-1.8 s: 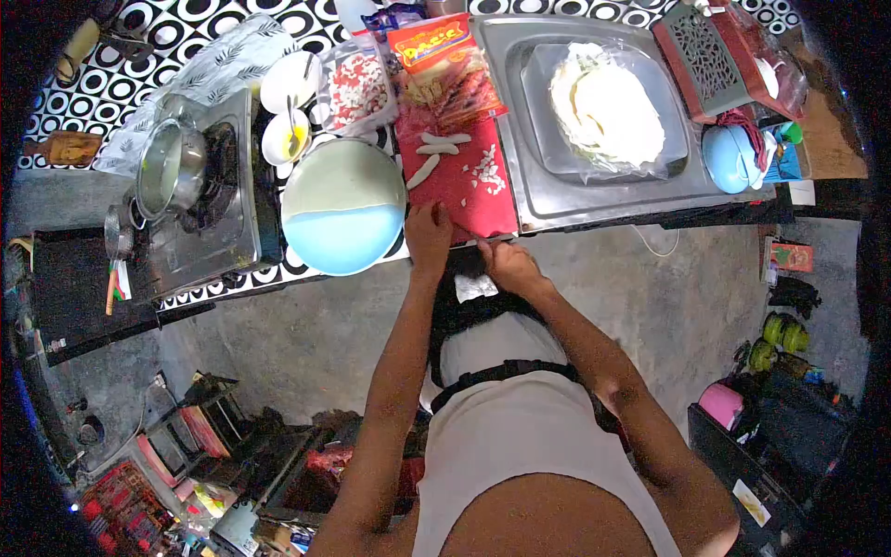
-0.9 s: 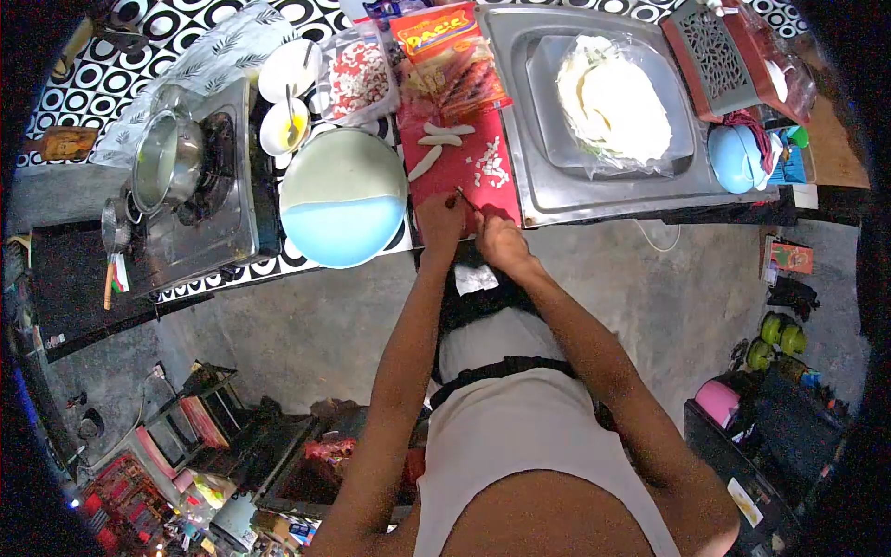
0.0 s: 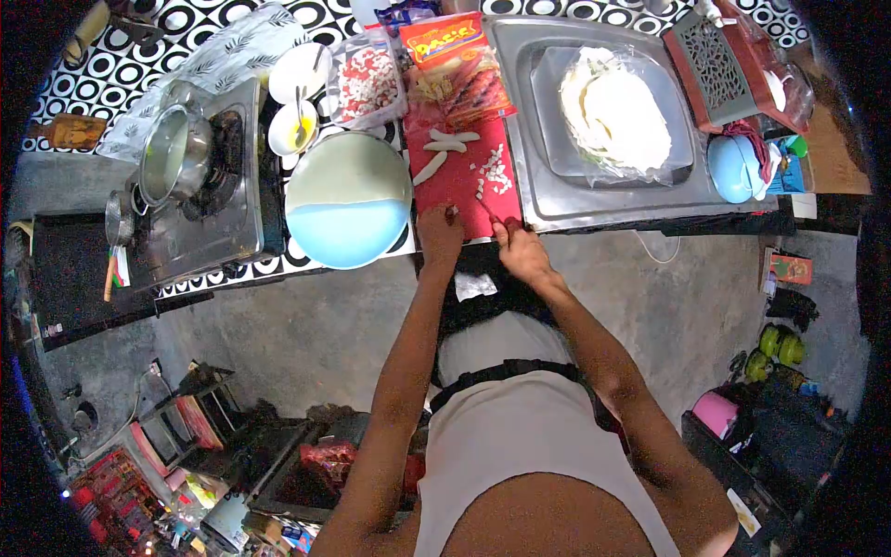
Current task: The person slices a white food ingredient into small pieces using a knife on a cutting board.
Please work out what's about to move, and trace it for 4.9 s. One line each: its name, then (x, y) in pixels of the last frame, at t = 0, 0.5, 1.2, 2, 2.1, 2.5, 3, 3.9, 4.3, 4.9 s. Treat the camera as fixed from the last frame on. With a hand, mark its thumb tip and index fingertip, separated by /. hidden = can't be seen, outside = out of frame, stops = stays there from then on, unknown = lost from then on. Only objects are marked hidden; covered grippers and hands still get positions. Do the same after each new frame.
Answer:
small kitchen knife: (491, 216) (479, 219) (488, 209) (479, 223) (478, 222) (475, 226) (489, 221) (481, 221) (478, 229) (492, 206)
short white food piece: (454, 210) (456, 210) (458, 212) (461, 215) (461, 215) (462, 215) (449, 213) hidden hidden (471, 217)
left hand: (458, 213)/(449, 205) (464, 208)/(457, 207) (460, 207)/(455, 208) (465, 216)/(460, 213) (466, 215)/(460, 213) (468, 213)/(461, 213) (450, 215)/(444, 213) (469, 213)/(465, 212) (469, 211)/(464, 212) (471, 224)/(464, 219)
right hand: (499, 225)/(508, 231) (485, 229)/(500, 239) (493, 222)/(512, 234) (487, 234)/(499, 243) (485, 236)/(499, 244) (480, 237)/(492, 244) (494, 231)/(511, 245) (489, 239)/(498, 249) (483, 241)/(493, 251) (502, 220)/(509, 235)

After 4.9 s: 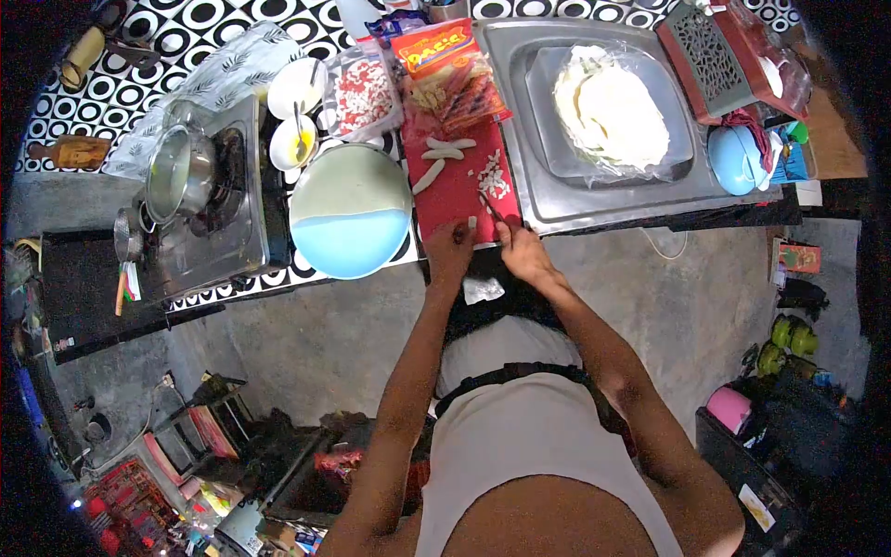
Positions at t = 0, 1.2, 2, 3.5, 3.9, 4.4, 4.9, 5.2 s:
small kitchen knife: (491, 212) (486, 231) (484, 219) (491, 216) (479, 228) (476, 230) (492, 216) (496, 210)
right hand: (501, 225)/(510, 239) (497, 247)/(511, 261) (491, 232)/(503, 246) (499, 227)/(509, 240) (487, 244)/(500, 253) (479, 240)/(495, 252) (498, 231)/(517, 244) (503, 223)/(513, 237)

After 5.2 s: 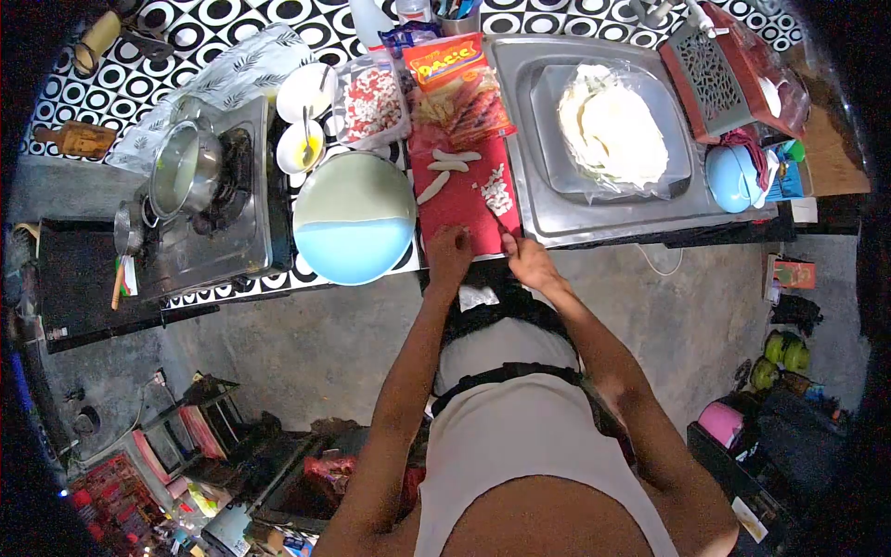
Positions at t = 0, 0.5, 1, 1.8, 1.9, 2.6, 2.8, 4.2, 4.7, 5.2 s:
small kitchen knife: (498, 223) (479, 241) (472, 238) (502, 223) (499, 223) (513, 191) (521, 194) (485, 192) (476, 187) (468, 192)
left hand: (467, 234)/(464, 229) (464, 236)/(461, 232) (462, 237)/(460, 234) (464, 231)/(463, 226) (471, 227)/(471, 221) (485, 197)/(488, 186) (470, 183)/(472, 169) (446, 183)/(438, 179) (447, 189)/(440, 184) (446, 191)/(439, 182)
right hand: (505, 235)/(514, 250) (488, 255)/(499, 266) (480, 262)/(488, 263) (506, 235)/(509, 253) (503, 236)/(505, 249) (528, 202)/(536, 211) (535, 200)/(539, 209) (508, 204)/(509, 202) (492, 200)/(495, 202) (488, 198)/(489, 200)

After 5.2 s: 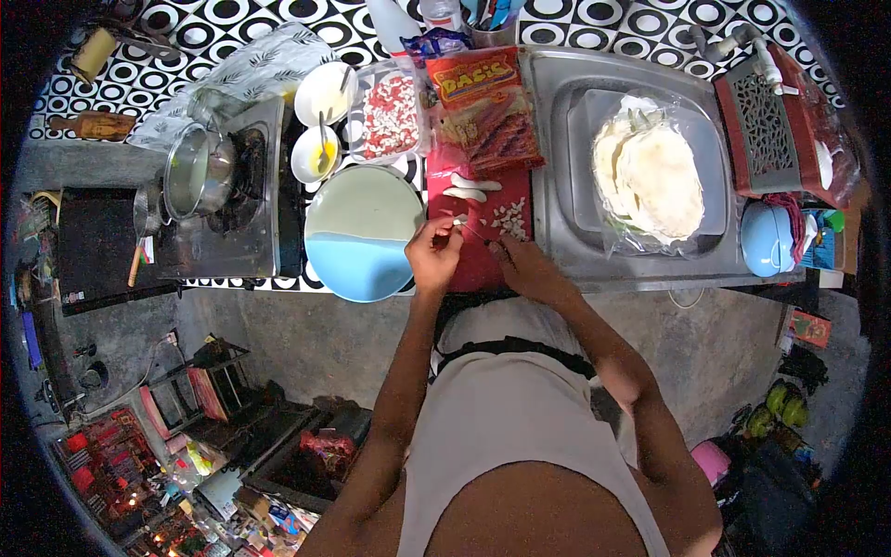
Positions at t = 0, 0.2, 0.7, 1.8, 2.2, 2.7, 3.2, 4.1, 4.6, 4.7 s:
small kitchen knife: (477, 235) (475, 233) (475, 220) (478, 216) (478, 221) (475, 224) (474, 229) (471, 233) (488, 222) (486, 221)
right hand: (497, 246)/(499, 245) (494, 248)/(500, 247) (479, 242)/(488, 237) (497, 233)/(498, 242) (497, 236)/(501, 246) (495, 244)/(497, 240) (492, 253)/(499, 246) (497, 266)/(483, 227) (507, 251)/(499, 220) (506, 247)/(498, 217)

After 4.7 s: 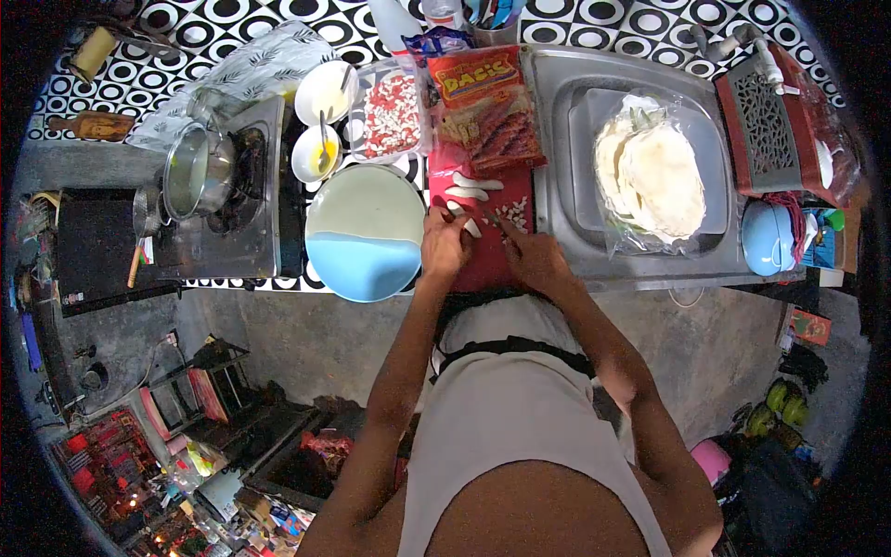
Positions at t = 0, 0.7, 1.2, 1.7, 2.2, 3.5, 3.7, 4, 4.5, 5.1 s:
small kitchen knife: (489, 220) (492, 224) (487, 232) (477, 224) (470, 227) (468, 229) (471, 228) (473, 224) (467, 229) (476, 237)
right hand: (509, 246)/(501, 216) (511, 245)/(501, 219) (504, 251)/(492, 227) (496, 252)/(482, 220) (487, 253)/(477, 221) (482, 247)/(478, 227) (487, 251)/(483, 233) (484, 244)/(487, 238) (480, 246)/(476, 225) (490, 261)/(491, 255)

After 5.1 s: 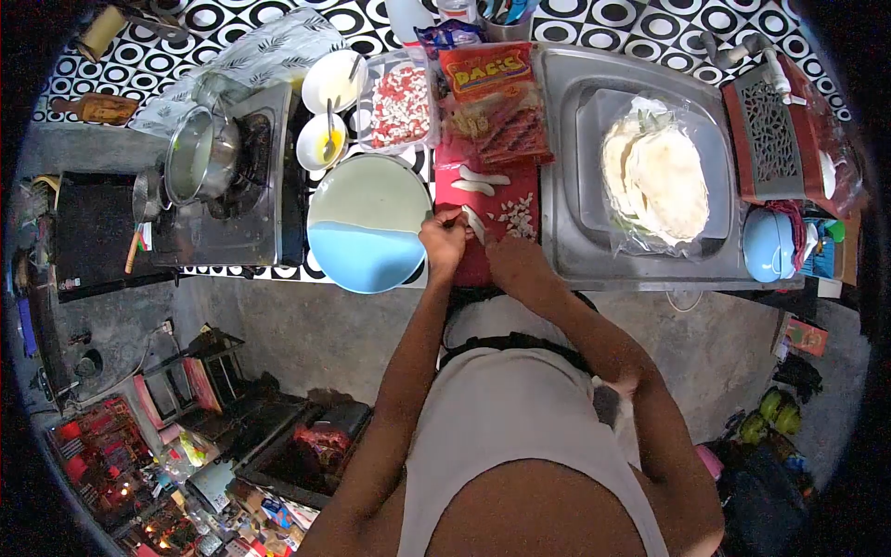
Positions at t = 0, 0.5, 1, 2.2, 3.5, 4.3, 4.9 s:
right hand: (495, 255)/(496, 250) (505, 258)/(503, 247) (489, 238)/(486, 220) (485, 238)/(488, 230) (491, 248)/(490, 234) (497, 252)/(490, 225) (499, 248)/(491, 222)

